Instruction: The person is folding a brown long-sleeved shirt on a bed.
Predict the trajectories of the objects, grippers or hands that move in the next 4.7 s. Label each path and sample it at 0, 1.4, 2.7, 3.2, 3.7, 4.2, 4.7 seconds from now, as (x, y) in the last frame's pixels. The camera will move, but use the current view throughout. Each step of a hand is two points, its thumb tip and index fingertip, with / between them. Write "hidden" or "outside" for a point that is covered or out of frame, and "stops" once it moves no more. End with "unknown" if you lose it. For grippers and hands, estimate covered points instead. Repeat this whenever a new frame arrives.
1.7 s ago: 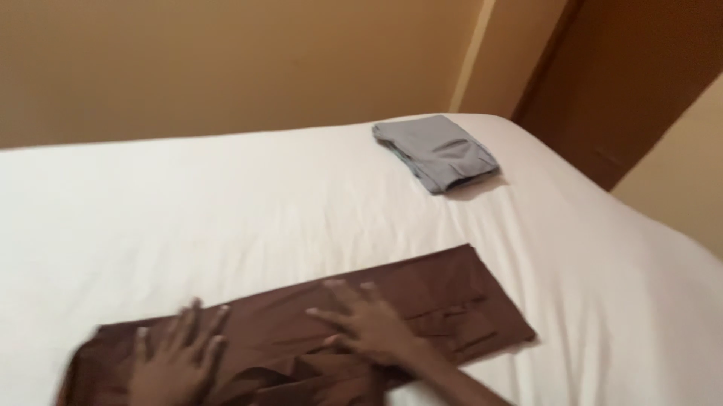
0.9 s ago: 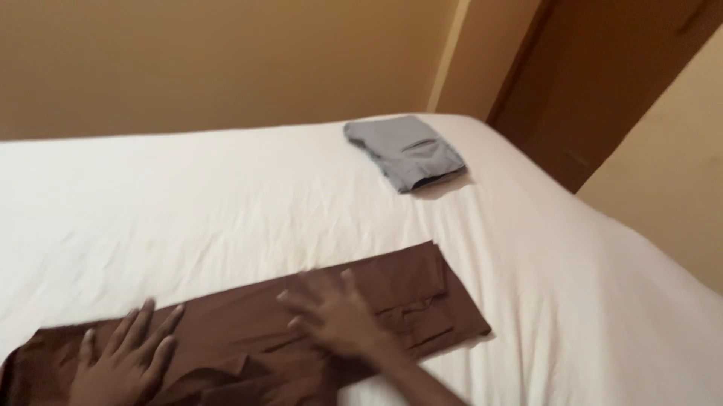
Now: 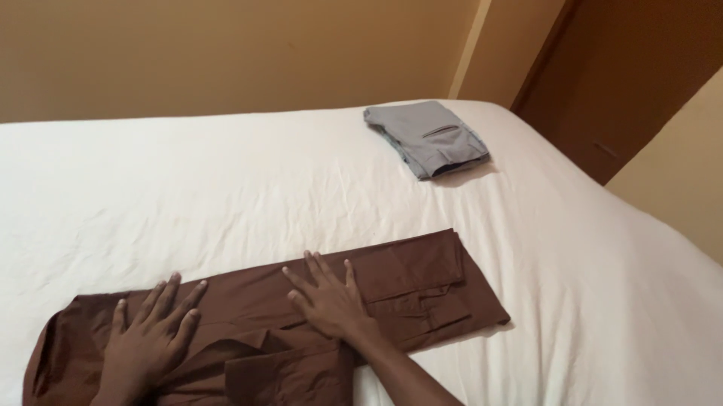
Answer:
left hand: (195, 318)/(200, 282) (65, 299)/(55, 302) (172, 313)/(160, 278) stops
right hand: (288, 296)/(286, 269) (401, 267)/(398, 240) (340, 287)/(332, 261) (402, 263)/(402, 237) (308, 291)/(298, 263) (393, 264)/(389, 240) (399, 261)/(397, 239)

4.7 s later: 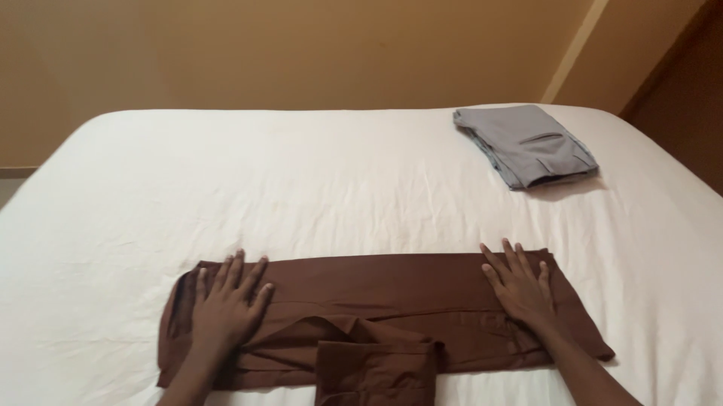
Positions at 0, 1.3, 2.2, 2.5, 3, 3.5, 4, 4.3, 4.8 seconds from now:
brown long-sleeved shirt: (381, 317) (381, 317) (381, 317) (375, 322) (372, 321) (388, 320) (392, 318) (400, 313) (383, 309)
left hand: (269, 288)/(262, 256) (256, 273)/(257, 246) (325, 295)/(328, 265) (323, 293)/(326, 264) (325, 294)/(328, 265) (298, 310)/(291, 301) (276, 300)/(275, 272) (256, 287)/(256, 267) (332, 298)/(312, 250)
right hand: (484, 272)/(483, 248) (511, 244)/(501, 236) (463, 359)/(449, 310) (370, 374)/(372, 342) (508, 284)/(505, 283) (521, 263)/(531, 282) (539, 283)/(534, 288) (543, 292)/(557, 303) (539, 291)/(554, 297)

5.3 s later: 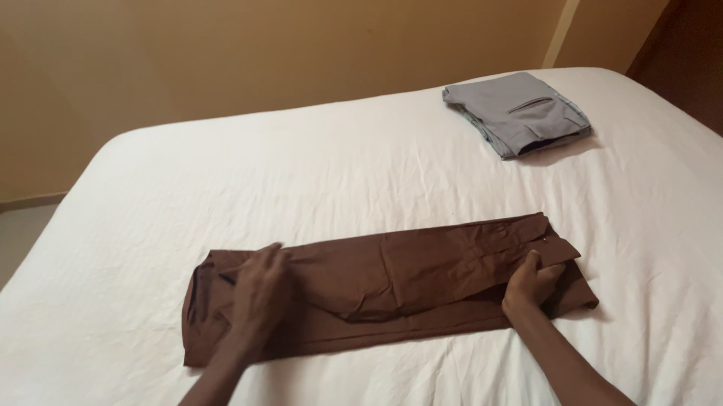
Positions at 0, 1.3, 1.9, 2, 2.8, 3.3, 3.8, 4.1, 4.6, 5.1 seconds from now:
brown long-sleeved shirt: (385, 286) (377, 288) (362, 288) (372, 293) (357, 300) (354, 297) (395, 295) (377, 294) (374, 293) (379, 288)
left hand: (283, 272)/(285, 252) (253, 276)/(242, 271) (250, 278)/(249, 263) (285, 277)/(285, 266) (330, 293)/(312, 260) (328, 291)/(313, 258) (235, 255)/(242, 237) (236, 258)/(235, 244) (261, 267)/(247, 250) (227, 261)/(228, 256)
right hand: (535, 251)/(549, 253) (365, 322)/(350, 314) (353, 302)/(344, 291) (353, 292)/(342, 280) (475, 261)/(486, 227) (517, 242)/(543, 226) (545, 244)/(577, 232) (533, 231)/(541, 230) (532, 252)/(571, 224) (553, 228)/(562, 223)

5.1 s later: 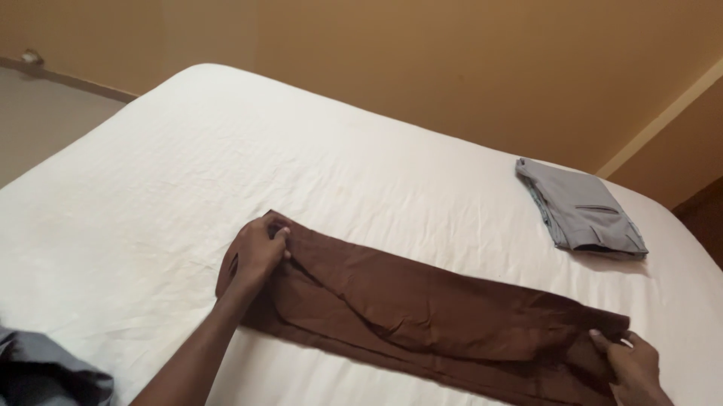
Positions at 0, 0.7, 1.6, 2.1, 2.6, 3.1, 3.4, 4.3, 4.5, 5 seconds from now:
brown long-sleeved shirt: (420, 318) (423, 319) (401, 316) (406, 316) (406, 316) (406, 316) (417, 321) stops
left hand: (288, 231)/(289, 226) (299, 240)/(301, 215) (294, 242)/(277, 226) (371, 286)/(367, 260) (378, 317)/(385, 280) (361, 285)/(356, 257) (366, 303)/(366, 269) (396, 308)/(393, 275) (396, 309)/(392, 274) (324, 275)/(325, 254)
right hand: (592, 331)/(599, 329) (596, 332)/(611, 322) (579, 342)/(597, 343) (524, 318)/(525, 303) (505, 337)/(520, 308) (431, 341)/(429, 333) (402, 360)/(407, 352) (448, 327)/(462, 295) (532, 343)/(548, 318) (536, 345)/(550, 319)

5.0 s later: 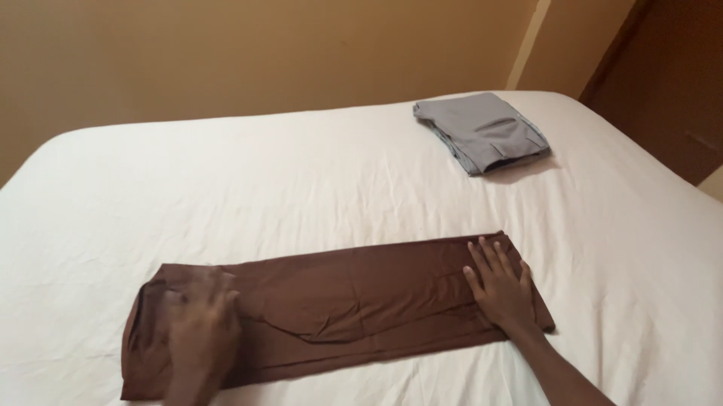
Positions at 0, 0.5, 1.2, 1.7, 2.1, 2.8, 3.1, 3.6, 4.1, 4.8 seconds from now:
left hand: (234, 296)/(229, 275) (316, 285)/(297, 254) (304, 280)/(287, 252) (267, 289)/(256, 260) (265, 291)/(256, 259) (263, 292)/(258, 259) (260, 292)/(254, 260) (262, 293)/(253, 261) (260, 293)/(253, 261) (338, 295)/(320, 262)
right hand: (468, 272)/(474, 243) (466, 270)/(471, 242) (469, 271)/(473, 243) (452, 258)/(464, 231) (309, 292)/(317, 254) (415, 263)/(428, 240) (309, 297)/(318, 263) (449, 250)/(471, 231) (340, 297)/(342, 261) (415, 271)/(417, 245)

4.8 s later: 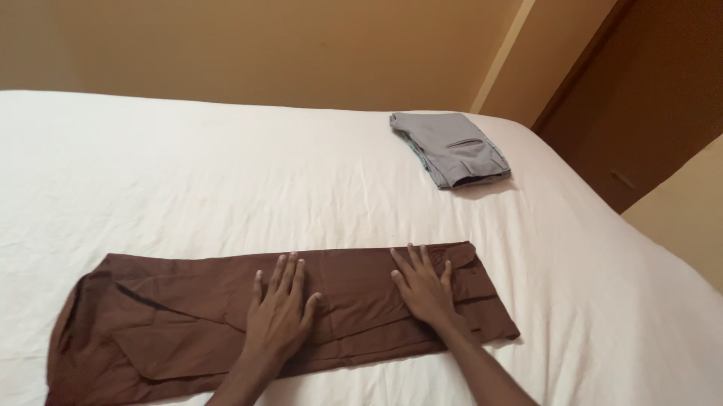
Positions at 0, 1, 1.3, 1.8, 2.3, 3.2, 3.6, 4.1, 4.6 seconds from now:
left hand: (316, 295)/(299, 260) (190, 305)/(189, 265) (216, 287)/(226, 266) (291, 301)/(285, 262) (237, 305)/(232, 268) (228, 300)/(224, 265) (226, 299)/(226, 265) (331, 290)/(326, 259) (227, 296)/(222, 260)
right hand: (392, 273)/(394, 249) (404, 286)/(407, 254) (384, 263)/(391, 249) (342, 291)/(353, 252) (386, 286)/(396, 251) (326, 296)/(319, 266) (419, 277)/(425, 250) (422, 278)/(428, 251) (421, 276)/(423, 247)

